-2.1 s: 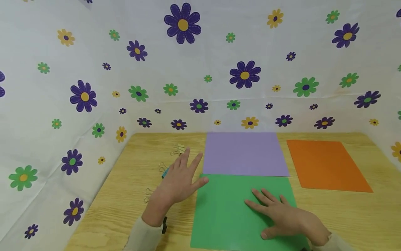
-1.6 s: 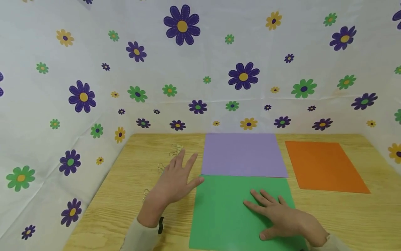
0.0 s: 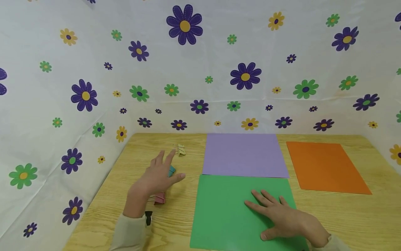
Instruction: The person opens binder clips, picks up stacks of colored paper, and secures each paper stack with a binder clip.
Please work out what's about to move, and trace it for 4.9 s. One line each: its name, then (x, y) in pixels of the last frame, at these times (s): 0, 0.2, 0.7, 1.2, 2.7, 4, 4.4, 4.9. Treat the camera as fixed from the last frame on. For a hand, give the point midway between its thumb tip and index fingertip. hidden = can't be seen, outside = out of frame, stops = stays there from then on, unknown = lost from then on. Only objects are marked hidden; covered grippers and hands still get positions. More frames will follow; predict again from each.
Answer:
pink binder clip: (159, 198) (159, 198) (159, 198) (159, 198) (160, 195) (162, 192) (168, 186) (165, 166)
left hand: (174, 159) (171, 161) (159, 165) (157, 173) (149, 188) (155, 185) (160, 180) (155, 163)

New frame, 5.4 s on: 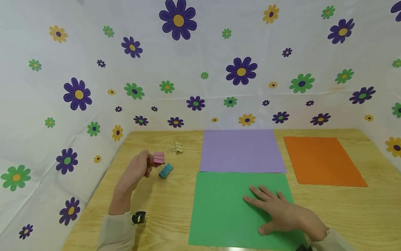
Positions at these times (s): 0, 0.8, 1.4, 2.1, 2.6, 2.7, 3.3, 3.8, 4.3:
pink binder clip: (159, 158) (159, 151) (163, 148) (165, 148) (167, 149) (168, 150) (175, 154) stops
left hand: (147, 156) (150, 151) (153, 151) (158, 147) (160, 147) (161, 148) (168, 153) stops

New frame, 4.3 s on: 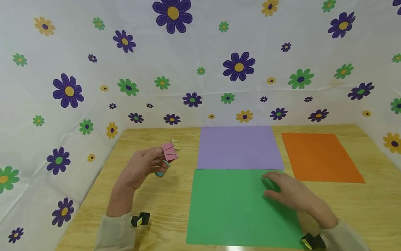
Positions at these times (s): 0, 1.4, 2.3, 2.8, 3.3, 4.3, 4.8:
right hand: (253, 180) (265, 176) (265, 176) (265, 177) (265, 178) (263, 180) (268, 173)

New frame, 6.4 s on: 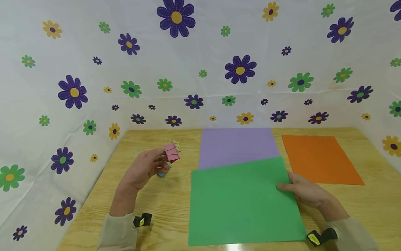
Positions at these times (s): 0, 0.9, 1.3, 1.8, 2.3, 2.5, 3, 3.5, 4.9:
pink binder clip: (172, 152) (166, 136) (165, 127) (174, 133) (180, 136) (183, 139) (188, 146) (192, 151) (196, 157)
green paper stack: (242, 200) (248, 175) (252, 148) (269, 138) (271, 142) (272, 144) (269, 147) (267, 148) (266, 149)
left hand: (164, 150) (159, 134) (159, 126) (167, 130) (174, 138) (176, 141) (179, 148) (180, 151) (185, 154)
right hand: (265, 174) (273, 150) (285, 128) (305, 126) (305, 129) (305, 129) (302, 130) (300, 131) (297, 132)

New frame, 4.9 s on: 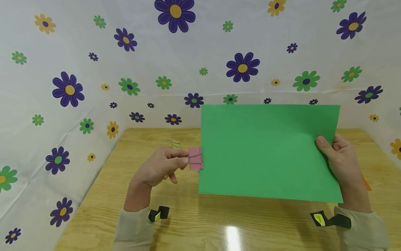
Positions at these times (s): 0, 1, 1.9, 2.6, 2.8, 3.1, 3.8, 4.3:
pink binder clip: (195, 158) (197, 158) (195, 163) (193, 144) (194, 143) stops
green paper stack: (269, 151) (267, 153) (264, 158) (265, 147) stops
left hand: (184, 156) (186, 155) (175, 165) (176, 145) stops

